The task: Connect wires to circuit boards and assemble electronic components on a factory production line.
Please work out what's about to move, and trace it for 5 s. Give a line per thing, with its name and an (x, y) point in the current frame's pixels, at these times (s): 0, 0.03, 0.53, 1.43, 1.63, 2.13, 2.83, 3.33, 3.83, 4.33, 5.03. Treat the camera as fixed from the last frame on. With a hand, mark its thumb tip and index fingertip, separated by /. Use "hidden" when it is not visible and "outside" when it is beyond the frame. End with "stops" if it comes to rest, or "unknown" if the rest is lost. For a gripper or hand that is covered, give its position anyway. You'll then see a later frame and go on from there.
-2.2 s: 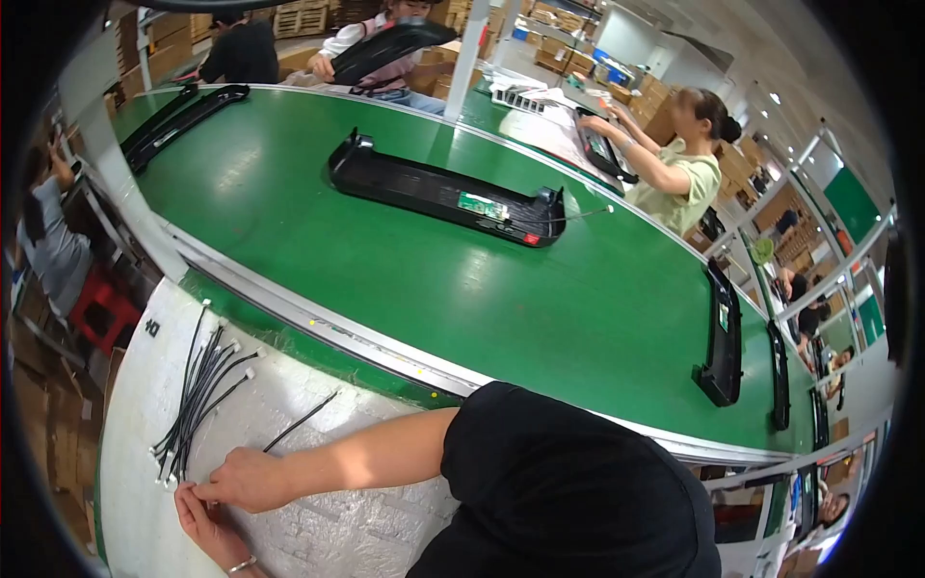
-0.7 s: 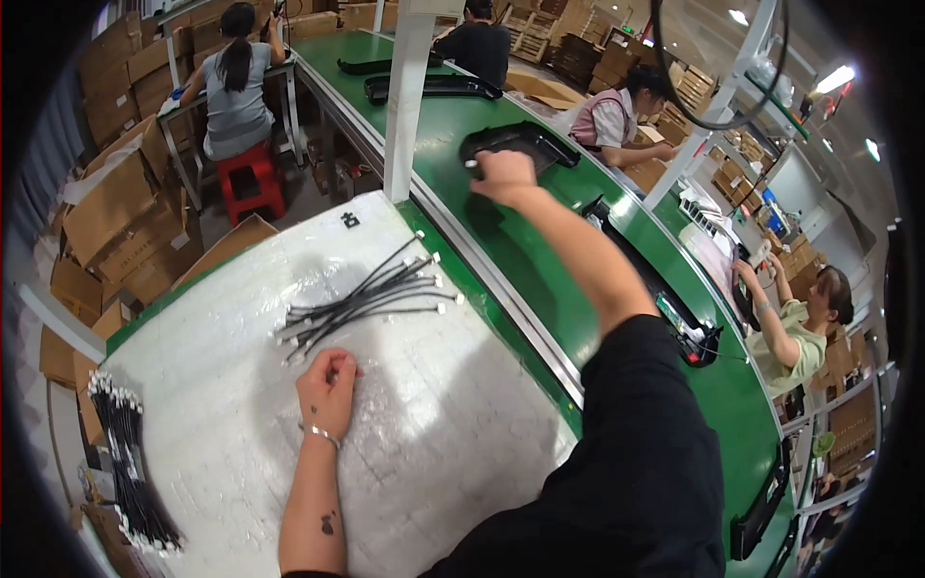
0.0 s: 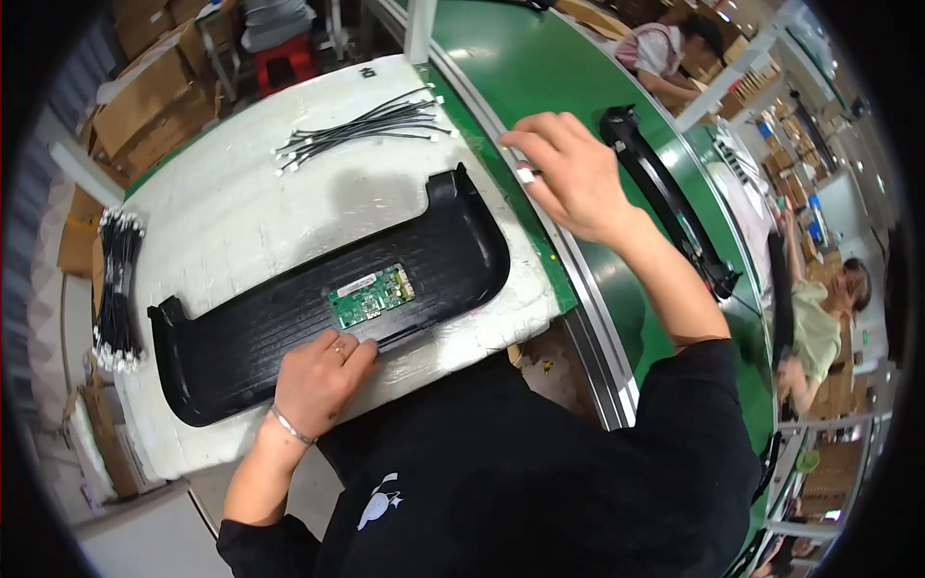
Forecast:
black plastic housing with circuit board: (340, 311) (338, 314) (331, 334) (340, 325) (340, 326) (333, 325) (469, 169) (634, 137) (648, 159) stops
black cable with white connectors: (556, 173) (540, 175) (428, 273) (487, 251) (485, 252) (479, 253) (664, 223) (727, 238) stops
black cable with white connectors: hidden hidden hidden hidden hidden hidden hidden hidden (364, 137) (355, 126) (420, 200)
left hand: (364, 366)/(367, 351) (375, 364)/(373, 346) (382, 264)/(389, 272) (370, 341)/(379, 281) (369, 334)/(373, 272) (370, 330)/(372, 271) (318, 290)/(323, 225) (329, 213)/(319, 180) (310, 189)/(305, 180) (283, 156)/(291, 153) (323, 201)/(326, 199)
right hand: (531, 184)/(513, 153) (511, 184)/(492, 152) (414, 267)/(399, 246) (447, 286)/(443, 285) (447, 288)/(443, 288) (442, 290)/(438, 290) (541, 256)/(563, 247) (583, 119)/(591, 97) (336, 142)/(333, 137) (361, 137)/(357, 130) (337, 207)/(341, 201)

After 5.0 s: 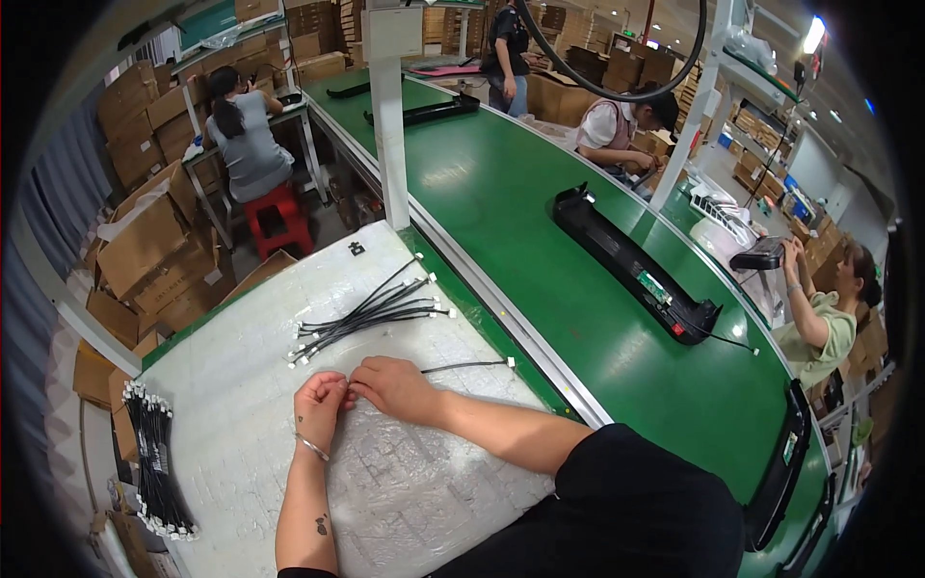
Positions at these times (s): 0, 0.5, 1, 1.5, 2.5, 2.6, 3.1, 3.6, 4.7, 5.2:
left hand: (341, 382)/(344, 380) (345, 383)/(347, 381) (343, 385)/(343, 375) (335, 382)/(337, 378) (359, 397)/(352, 376) (361, 397)/(353, 376) (362, 393)/(354, 372) (360, 395)/(354, 372) (358, 396)/(354, 374) (363, 389)/(357, 365)

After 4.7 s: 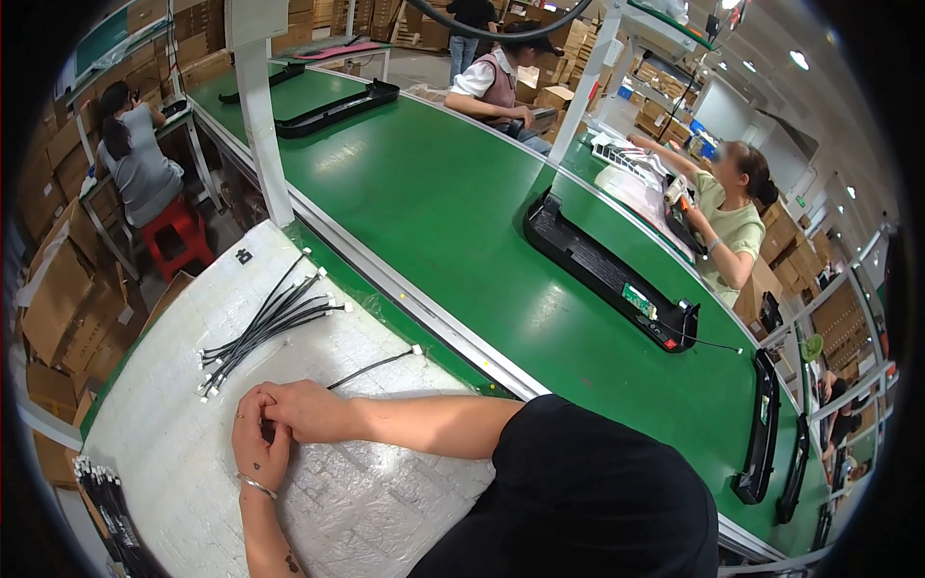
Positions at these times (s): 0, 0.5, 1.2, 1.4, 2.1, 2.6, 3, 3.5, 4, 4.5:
black plastic housing with circuit board: hidden hidden (396, 153) (403, 151) (412, 365) (325, 517) (327, 546) (330, 539) (329, 532) (334, 528)
black cable with white connectors: (338, 383) (338, 375) (396, 208) (390, 198) (609, 322) (459, 369) (394, 463) (435, 414) stops
left hand: (280, 424)/(269, 402) (282, 415)/(270, 390) (284, 407)/(273, 391) (284, 405)/(273, 391) (274, 430)/(246, 403) (383, 542)/(372, 542) (344, 473)/(352, 474) (350, 489)/(327, 463) (352, 518)/(323, 467) (352, 522)/(324, 472)
right hand: (286, 425)/(272, 419) (287, 415)/(278, 408) (329, 211)/(340, 205) (340, 188)/(345, 188) (546, 432)/(580, 419) (402, 363)/(368, 353) (360, 463)/(344, 454) (395, 454)/(392, 450) (397, 460)/(390, 455) (400, 461)/(397, 459)

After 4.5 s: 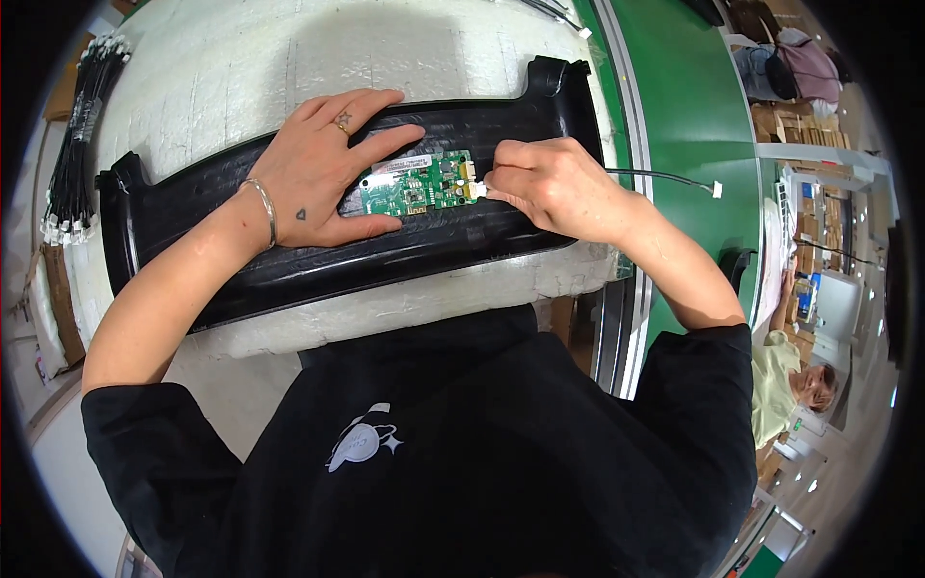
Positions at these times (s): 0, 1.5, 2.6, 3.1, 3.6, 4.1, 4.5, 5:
black plastic housing with circuit board: (351, 205) (731, 155) stops
black plastic housing with circuit board: hidden outside outside (694, 3) outside (318, 218) (360, 224) (346, 231)
black cable with white connectors: (610, 171) (747, 272) stops
black cable with white connectors: hidden hidden (637, 34) (676, 90) (678, 183) (698, 140) (580, 141) (554, 160)
left hand: (379, 212)/(415, 128) (437, 79)/(439, 43) (423, 80)/(430, 43) (419, 82)/(425, 48) (560, 59)/(552, 9) (98, 299)/(112, 258) (180, 191)/(170, 135) (454, 173)/(440, 165)
right hand: (504, 190)/(505, 184) (615, 23)/(615, 16) outside/(679, 12) (695, 37)/(687, 38) (647, 112)/(675, 89) (611, 85)/(606, 70) (500, 122)/(504, 129) (493, 174)/(491, 155)

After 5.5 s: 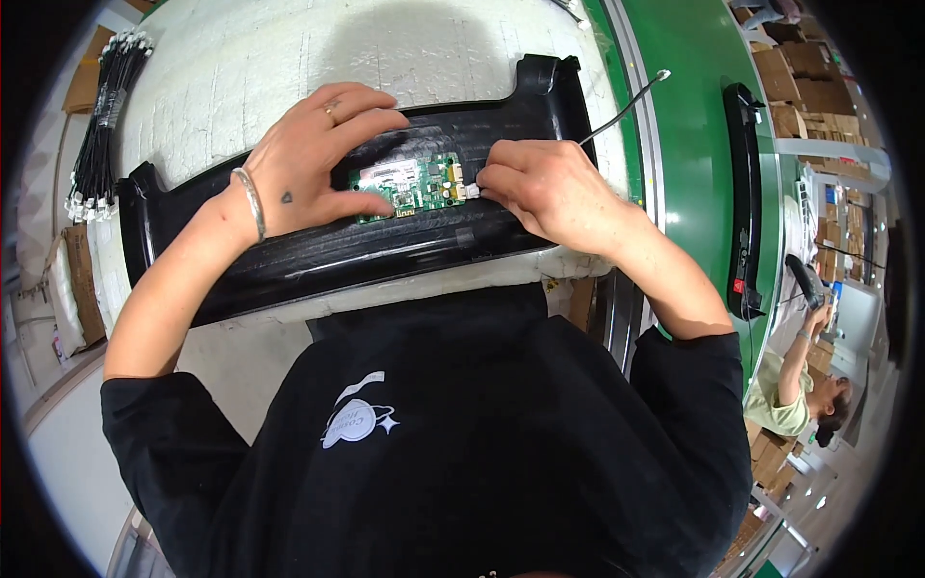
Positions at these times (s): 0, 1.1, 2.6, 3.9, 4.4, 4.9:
black plastic housing with circuit board: (358, 205) (350, 195) (714, 24) (750, 81) stops
black cable with white connectors: (582, 142) (568, 166) (747, 93) (791, 173) stops
black cable with white connectors: hidden hidden hidden (508, 48) (502, 68) (479, 74)
left hand: (375, 191)/(396, 124) (358, 228)/(384, 127) (464, 145)/(458, 90) (383, 30)/(390, 37) (372, 39)/(379, 43) (364, 43)/(366, 45)
right hand: (503, 194)/(510, 186) (461, 240)/(462, 212) (706, 42)/(718, 40) (428, 47)/(419, 31) (408, 61)/(411, 53) (388, 68)/(391, 63)

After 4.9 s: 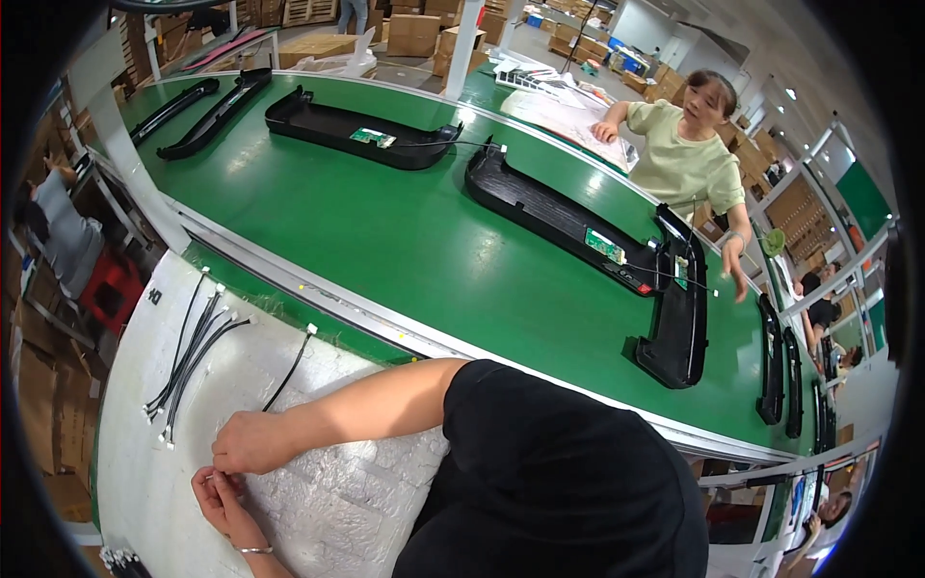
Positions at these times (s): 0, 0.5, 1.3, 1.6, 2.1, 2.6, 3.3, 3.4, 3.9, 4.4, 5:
black plastic housing with circuit board: (217, 116) (217, 116) (217, 116) (217, 116) (217, 116) (232, 125) (238, 281) (237, 345) (312, 519) (306, 539) (303, 532)
black cable with white connectors: (269, 406) (265, 408) (274, 411) (255, 347) (274, 137) (282, 120) (345, 341) (378, 347) (310, 403) (316, 393) (328, 365)
left hand: (213, 471)/(215, 468) (214, 476)/(218, 476) (237, 478)/(212, 457) (253, 479)/(238, 462) (262, 493)/(253, 483) (255, 485)/(249, 479) (207, 454)/(209, 458) (207, 558)/(190, 524) outside (292, 464)/(300, 464) (327, 516)/(273, 477)
right hand: (238, 469)/(235, 464) (235, 472)/(233, 466) (249, 470)/(235, 462) (219, 363)/(193, 350) (231, 156)/(229, 150) (240, 155)/(243, 150) (316, 443)/(311, 437) (323, 495)/(308, 469) (291, 443)/(287, 442) (299, 451)/(291, 447) (331, 436)/(324, 439)

